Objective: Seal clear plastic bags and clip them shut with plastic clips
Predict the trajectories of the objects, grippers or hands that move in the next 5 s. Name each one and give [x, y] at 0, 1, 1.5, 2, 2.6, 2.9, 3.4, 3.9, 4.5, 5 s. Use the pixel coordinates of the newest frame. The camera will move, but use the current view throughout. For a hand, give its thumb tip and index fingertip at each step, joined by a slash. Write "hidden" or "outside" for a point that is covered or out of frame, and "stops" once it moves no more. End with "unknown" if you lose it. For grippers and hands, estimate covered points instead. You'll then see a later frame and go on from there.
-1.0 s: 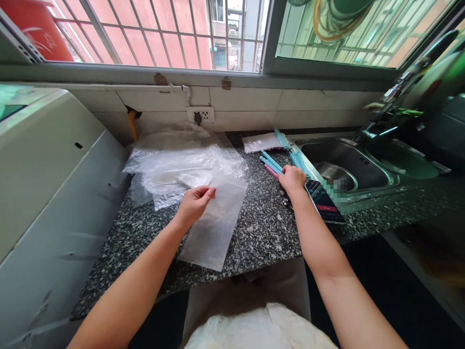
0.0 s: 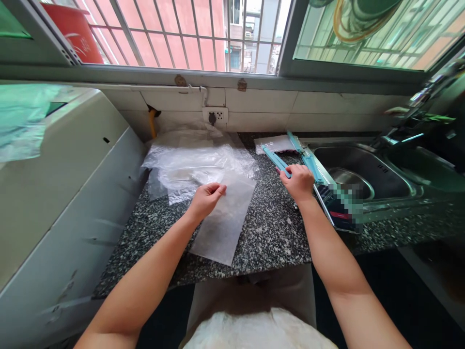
clear plastic bag: [224, 218] [220, 221] [220, 224] [214, 228] [214, 232] [215, 234] [218, 235] [217, 238] stops
long teal sealing clip: [279, 164] [237, 184] [234, 187] [233, 190] [234, 192] [235, 194] [237, 196] stops
left hand: [227, 186]/[224, 196] [228, 186]/[228, 187] [224, 190]/[226, 188] [223, 192]/[227, 193] [227, 188]/[229, 198] [218, 177]/[227, 202] [222, 178]/[230, 202] [225, 181]/[231, 205] stops
right hand: [283, 171]/[284, 172] [251, 191]/[252, 192] [248, 194]/[249, 193] [246, 197]/[245, 196] [246, 200]/[245, 199] [246, 202]/[246, 201] [243, 202]/[249, 202] [241, 203]/[248, 203] [242, 204]/[249, 207] [242, 203]/[249, 207]

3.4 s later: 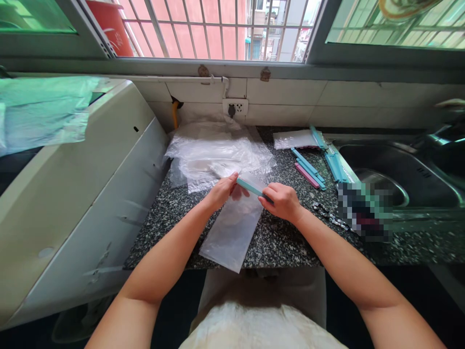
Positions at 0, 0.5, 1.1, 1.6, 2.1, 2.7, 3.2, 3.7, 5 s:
left hand: [240, 171]/[247, 196] [243, 173]/[247, 198] [246, 176]/[251, 199] [246, 175]/[250, 199] [244, 173]/[249, 197] [253, 191]/[251, 199] [252, 193]/[249, 199] [251, 193]/[249, 196] [249, 190]/[246, 192]

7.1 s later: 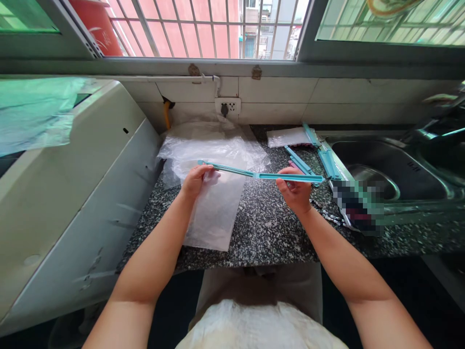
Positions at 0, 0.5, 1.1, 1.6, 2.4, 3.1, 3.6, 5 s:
clear plastic bag: [214, 208] [214, 207] [220, 210] [222, 213] [226, 214] [225, 214] [229, 208] [231, 210]
long teal sealing clip: [256, 175] [255, 175] [260, 180] [263, 184] [264, 184] [272, 181] [272, 179] [262, 185]
left hand: [213, 167]/[210, 169] [210, 167]/[206, 167] [218, 170]/[217, 173] [222, 172]/[219, 177] [229, 175]/[228, 176] [231, 180]/[231, 182] [229, 175]/[229, 175] [232, 174]/[226, 177]
right hand: [278, 178]/[279, 178] [277, 179]/[278, 177] [271, 185]/[272, 182] [262, 189]/[265, 182] [262, 187]/[263, 186] [268, 184]/[269, 182] [267, 181]/[270, 179] [261, 187]/[263, 186]

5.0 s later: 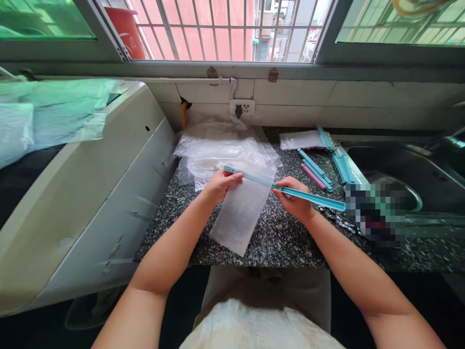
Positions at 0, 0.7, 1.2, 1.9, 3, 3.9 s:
long teal sealing clip: [275, 186] [273, 187] [272, 188] [275, 186] [275, 184] [257, 181]
right hand: [274, 189]/[276, 187] [274, 192]/[267, 183] [273, 191]/[267, 185] [273, 190]/[272, 182] [277, 189]/[281, 184] [278, 188]/[275, 184]

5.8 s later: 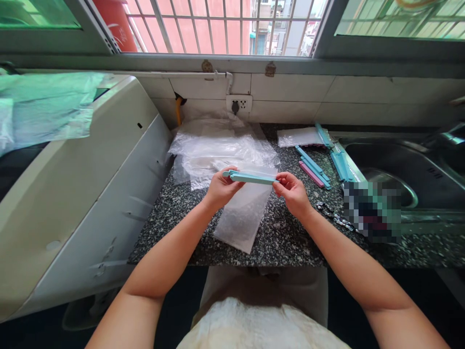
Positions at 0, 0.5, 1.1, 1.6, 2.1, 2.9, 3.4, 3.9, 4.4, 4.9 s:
clear plastic bag: [244, 208] [245, 209] [249, 209] [245, 208] [236, 209] [232, 220] [231, 215] stops
long teal sealing clip: [251, 177] [254, 183] [257, 179] [253, 178] [252, 182] [258, 202] [257, 198] stops
left hand: [252, 181]/[240, 176] [256, 187]/[243, 182] [255, 189]/[248, 178] [250, 180]/[243, 176] [246, 177]/[240, 177] [255, 193]/[252, 195] [253, 184]/[244, 188] stops
right hand: [272, 183]/[275, 180] [272, 180]/[276, 183] [275, 178]/[280, 180] [272, 179]/[277, 182] [268, 187]/[270, 187] [258, 202]/[263, 201] stops

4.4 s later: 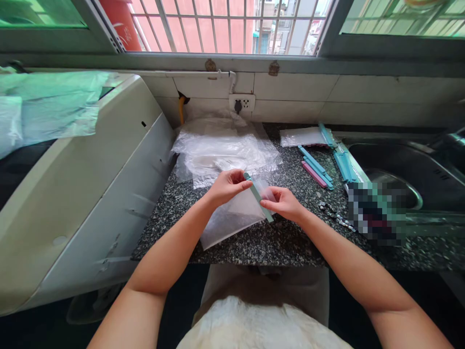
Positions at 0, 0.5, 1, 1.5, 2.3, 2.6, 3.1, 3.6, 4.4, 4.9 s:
clear plastic bag: [232, 211] [233, 211] [233, 212] [234, 213] [242, 212] [247, 208] [257, 196] [264, 191] [255, 213] [248, 231]
long teal sealing clip: [259, 198] [259, 197] [259, 197] [259, 197] [265, 193] [269, 188] [281, 179] [292, 173] [277, 188] [266, 198]
left hand: [255, 182]/[246, 185] [255, 183]/[245, 185] [255, 183]/[243, 185] [256, 182]/[244, 185] [257, 181]/[246, 183] [256, 186]/[249, 191] [254, 187]/[246, 195] [255, 191]/[232, 191] [257, 189]/[242, 194] [260, 192]/[248, 196]
right hand: [259, 203]/[265, 203] [259, 202]/[265, 203] [259, 202]/[265, 203] [260, 201]/[266, 202] [264, 194]/[275, 199] [269, 189]/[278, 195] [282, 180]/[287, 185] [293, 172]/[295, 178] [277, 187]/[280, 191] [263, 199]/[270, 202]

